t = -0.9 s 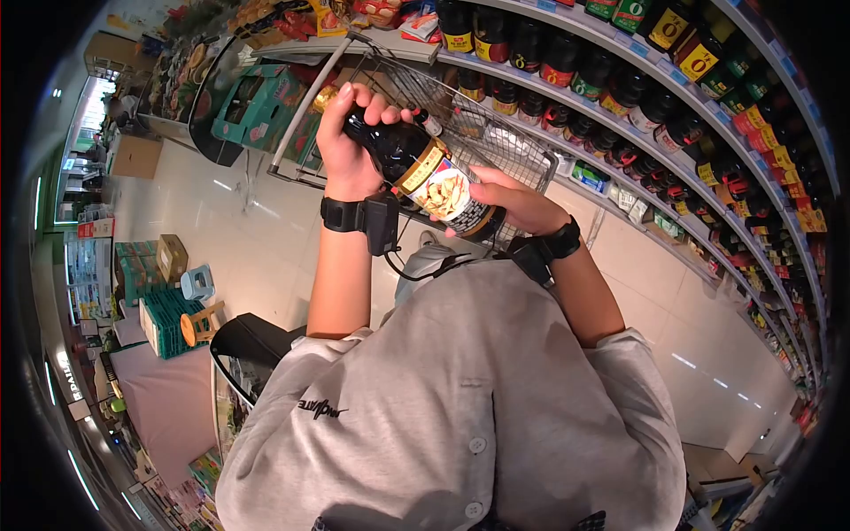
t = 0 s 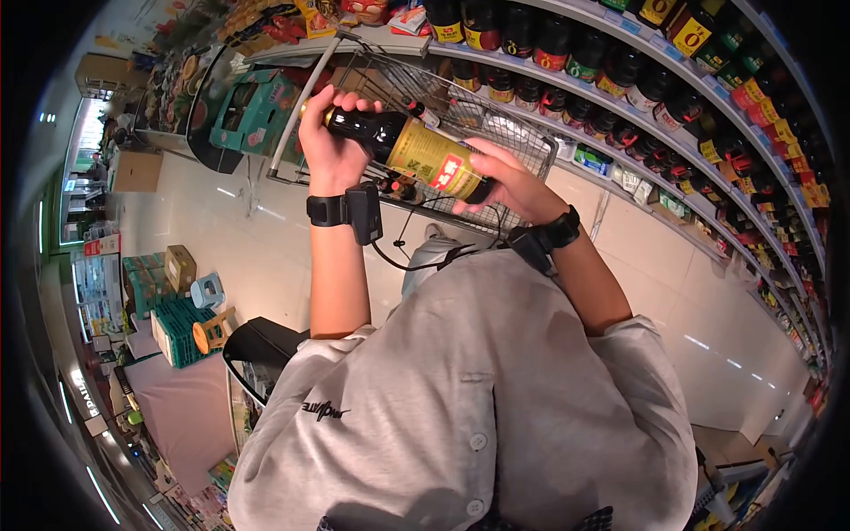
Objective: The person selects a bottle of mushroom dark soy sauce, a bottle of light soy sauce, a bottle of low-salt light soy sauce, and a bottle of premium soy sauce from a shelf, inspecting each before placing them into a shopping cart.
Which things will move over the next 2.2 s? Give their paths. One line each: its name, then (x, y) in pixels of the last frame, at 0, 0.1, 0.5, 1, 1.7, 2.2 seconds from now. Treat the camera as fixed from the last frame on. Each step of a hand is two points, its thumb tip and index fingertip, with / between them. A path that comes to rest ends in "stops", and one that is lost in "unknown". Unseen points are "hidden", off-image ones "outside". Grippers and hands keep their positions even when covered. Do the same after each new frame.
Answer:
dark soy sauce bottle with yellow label: (412, 150) (413, 151) (409, 144) (418, 130) (425, 152) (414, 171)
left hand: (327, 84)/(331, 106) (326, 86)/(331, 107) (323, 84)/(329, 103) (335, 93)/(354, 85) (411, 149)/(411, 140) (412, 172)/(409, 163)
right hand: (473, 158)/(449, 148) (477, 152)/(445, 158) (467, 167)/(453, 147) (492, 137)/(472, 131) (435, 168)/(443, 160) (412, 182)/(422, 178)

